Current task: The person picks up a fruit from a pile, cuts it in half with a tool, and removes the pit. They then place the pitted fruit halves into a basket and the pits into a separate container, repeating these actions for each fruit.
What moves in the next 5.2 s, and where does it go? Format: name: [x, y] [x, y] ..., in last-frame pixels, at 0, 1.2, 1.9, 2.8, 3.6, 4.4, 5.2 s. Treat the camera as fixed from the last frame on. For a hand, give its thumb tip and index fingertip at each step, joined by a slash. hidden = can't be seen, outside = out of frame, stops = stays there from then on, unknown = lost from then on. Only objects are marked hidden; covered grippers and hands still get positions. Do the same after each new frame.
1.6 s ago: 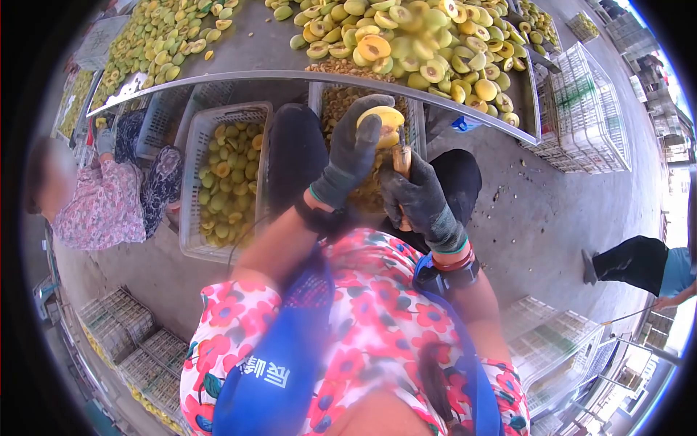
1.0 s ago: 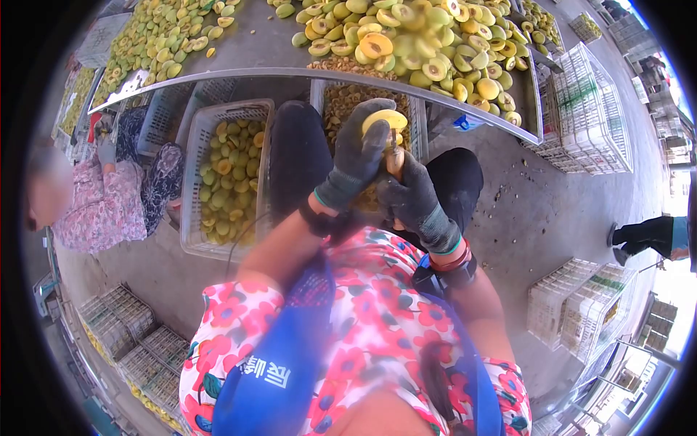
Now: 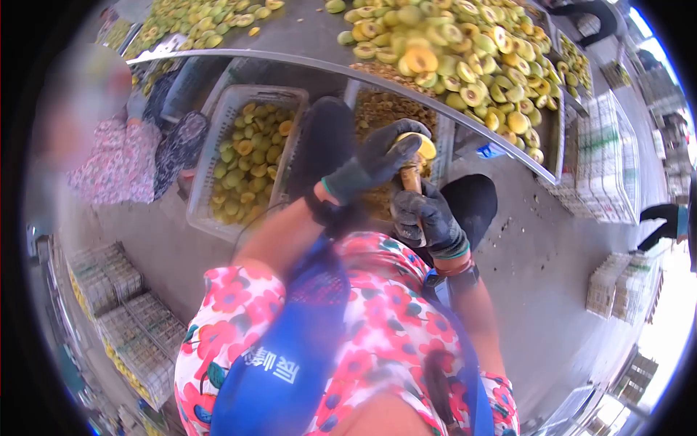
wooden-handled pitting knife: [411, 177] [417, 168] [434, 157] [429, 167] [432, 168] [429, 175] [421, 185]
large orange peach half: [420, 60] [428, 59] [413, 90] [421, 127] [426, 137] [427, 142] [421, 155]
left hand: [417, 145]/[428, 137] [421, 70]/[429, 46] [418, 96]/[415, 79] [420, 128]/[420, 106] [426, 146]/[423, 112] [428, 155]/[430, 116] [422, 157]/[438, 137]
right hand: [404, 202]/[398, 196] [407, 189]/[406, 182] [422, 166]/[435, 151] [412, 179]/[415, 164] [415, 176]/[418, 156] [410, 193]/[407, 175] [414, 202]/[408, 203]

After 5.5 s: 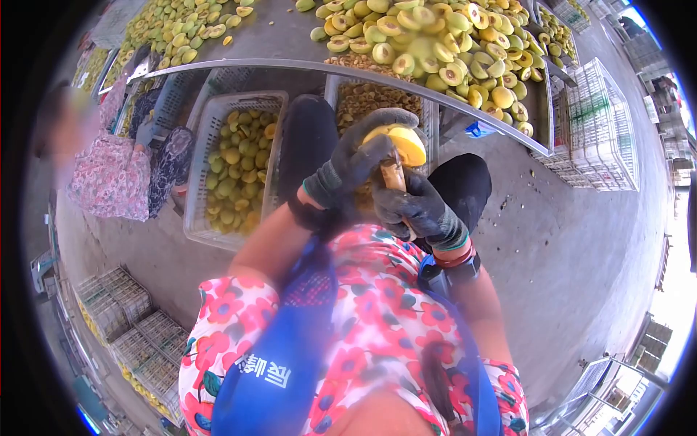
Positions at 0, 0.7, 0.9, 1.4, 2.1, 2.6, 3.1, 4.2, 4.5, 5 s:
wooden-handled pitting knife: [393, 174] [391, 156] [395, 152] [400, 142] [405, 136] [403, 135] [405, 140] [395, 155] [394, 162] [372, 154]
large orange peach half: [399, 144] [314, 101] [208, 136] [212, 175] stops
pale green peach half: [404, 64] [404, 64] [404, 64] [404, 64] [411, 68] [392, 104] [391, 114] [396, 126] [396, 133] [295, 103]
peach pit with orange flesh: hidden [401, 140] [399, 139] [403, 129] [410, 123] [424, 112] hidden hidden hidden hidden
left hand: [389, 138]/[410, 120] [295, 93]/[308, 78] [217, 126]/[204, 122] [399, 58]/[391, 43] [412, 76]/[405, 53] [397, 101]/[389, 92] [381, 102]/[394, 98] [397, 127]/[400, 108] [396, 130]/[410, 121] [279, 95]/[295, 95]
right hand: [386, 197]/[382, 197] [376, 167]/[378, 159] [383, 161]/[394, 144] [391, 151]/[404, 140] [393, 149]/[407, 130] [391, 142]/[391, 132] [393, 154]/[403, 134] [380, 173]/[377, 156] [395, 176]/[389, 181] [363, 173]/[362, 170]

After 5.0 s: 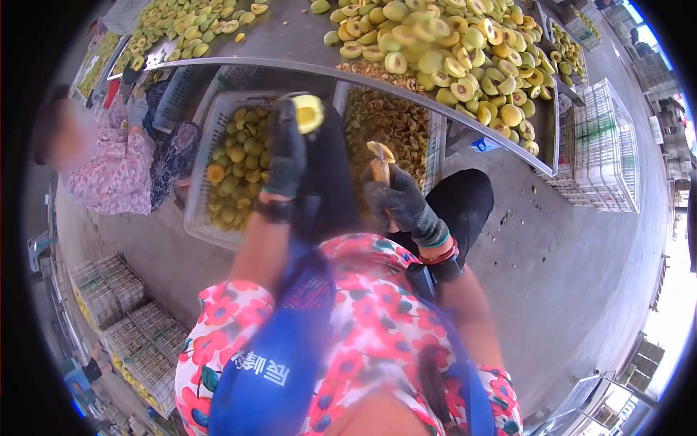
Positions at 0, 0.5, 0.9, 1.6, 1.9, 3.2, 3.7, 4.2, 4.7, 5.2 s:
wooden-handled pitting knife: [380, 171] [388, 158] [403, 156] [423, 156] [424, 160] [412, 169] [406, 170] [401, 179] [393, 193] [366, 178]
pale yellow-green peach half: [395, 62] [395, 62] [399, 60] [415, 133] [416, 140] [405, 147] [407, 144] [409, 152] [406, 173] [321, 124]
left hand: [290, 103]/[306, 103] [372, 61]/[357, 52] [403, 66]/[388, 53] [405, 114]/[415, 116] [394, 113]/[420, 116] [387, 116]/[415, 123] [388, 118]/[415, 121] [390, 123]/[413, 129] [406, 143]/[417, 163] [318, 108]/[327, 97]
right hand: [370, 189]/[369, 186] [380, 169]/[380, 172] [396, 165]/[391, 162] [408, 163]/[420, 152] [408, 166]/[416, 155] [396, 172]/[399, 161] [391, 173]/[392, 157] [384, 188]/[381, 169] [382, 211]/[376, 202] [357, 196]/[358, 193]

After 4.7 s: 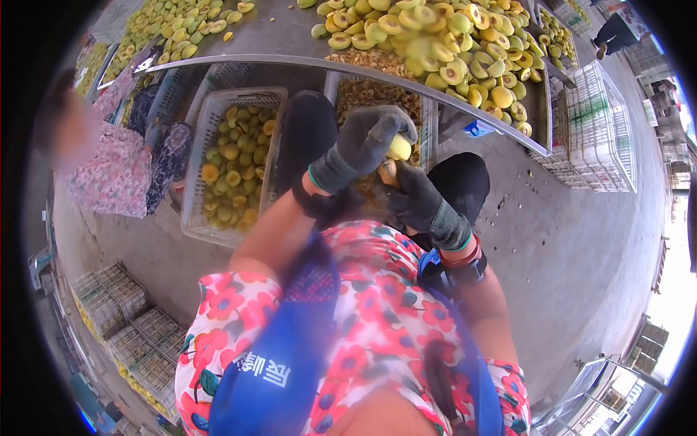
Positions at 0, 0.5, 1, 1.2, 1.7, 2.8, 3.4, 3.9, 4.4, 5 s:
wooden-handled pitting knife: [388, 172] [359, 158] [374, 146] [385, 142] [392, 141] [413, 142] [400, 150] [390, 159] [387, 161] [396, 141]
pale yellow-green peach half: [399, 146] [313, 108] hidden hidden hidden hidden hidden hidden hidden hidden
small yellow peach half: hidden hidden hidden hidden [372, 43] [408, 114] [406, 122] [400, 132] [368, 112] [365, 137]
left hand: [397, 117]/[410, 139] [309, 92]/[317, 83] [320, 45]/[310, 39] [364, 37]/[348, 32] [377, 47]/[363, 32] [404, 109]/[412, 92] [399, 101]/[413, 102] [394, 110]/[414, 118] [353, 77]/[390, 87] [366, 104]/[386, 124]
right hand: [377, 190]/[370, 182] [351, 177]/[352, 174] [369, 159]/[363, 155] [377, 156]/[372, 146] [388, 160]/[379, 146] [400, 159]/[409, 142] [385, 158]/[388, 144] [379, 178]/[376, 170] [375, 171]/[376, 167] [387, 152]/[400, 134]

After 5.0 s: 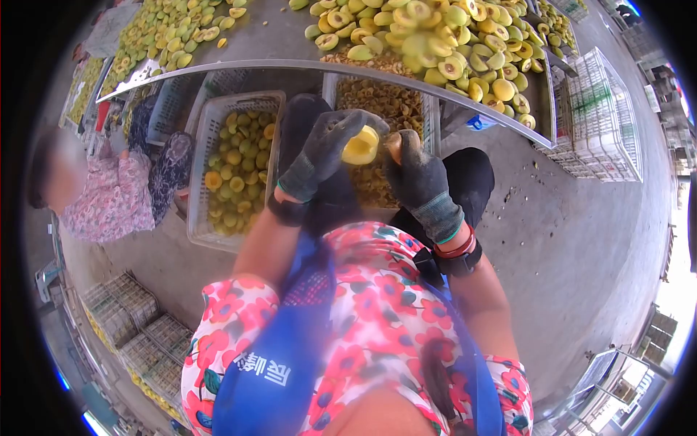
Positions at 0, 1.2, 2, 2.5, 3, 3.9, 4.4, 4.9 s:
wooden-handled pitting knife: [393, 146] [398, 153] [400, 145] [412, 130] [404, 133] [400, 140] [388, 148] [367, 154]
small yellow peach half: [360, 145] [260, 149] hidden hidden hidden hidden hidden hidden
yellow-green peach half: hidden hidden [324, 39] [351, 34] [392, 99] [393, 109] [387, 118] [355, 108]
left hand: [359, 111]/[382, 129] [247, 136]/[257, 126] [323, 38]/[309, 34] [355, 31]/[353, 27] [387, 89]/[398, 81] [390, 116]/[395, 91] [381, 118]/[395, 101] [334, 96]/[360, 91]
right hand: [384, 158]/[397, 139] [384, 162]/[394, 148] [390, 151]/[400, 140] [397, 140]/[400, 131] [389, 145]/[393, 135] [385, 158]/[381, 144] [389, 167]/[382, 177] [358, 173]/[354, 162]

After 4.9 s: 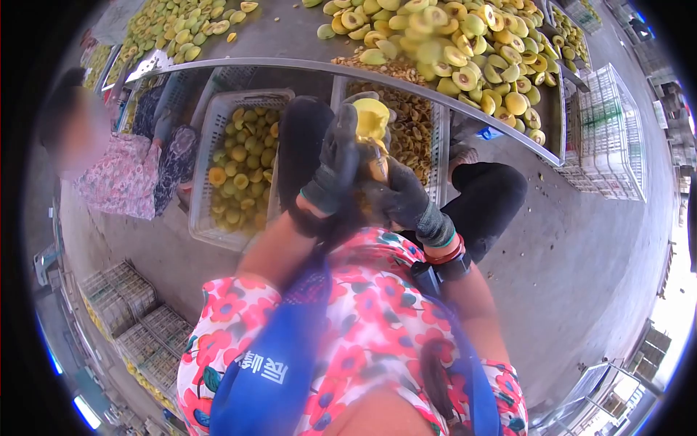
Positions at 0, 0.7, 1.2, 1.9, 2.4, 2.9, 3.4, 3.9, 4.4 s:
wooden-handled pitting knife: [378, 167] [371, 160] [402, 157] [417, 152] [424, 141] [426, 150] [408, 155] [397, 162] [391, 174]
yellow-green peach half: [369, 119] [363, 129] [244, 110] hidden hidden hidden hidden hidden hidden
green-skinned peach half: [372, 57] [372, 57] [372, 57] [393, 52] [416, 110] [420, 115] [408, 127] [403, 131] [404, 148]
left hand: [348, 106]/[375, 101] [347, 123]/[364, 112] [259, 92]/[244, 81] [393, 58]/[382, 44] [402, 98]/[418, 88] [415, 130]/[420, 102] [398, 93]/[420, 108] [379, 86]/[417, 120] [406, 109]/[423, 148]
right hand: [368, 186]/[364, 174] [370, 171]/[378, 150] [399, 163]/[407, 155] [410, 160]/[419, 150] [411, 151]/[412, 141] [407, 162]/[406, 152] [390, 165]/[392, 152] [384, 178]/[379, 168] [384, 195]/[376, 186]

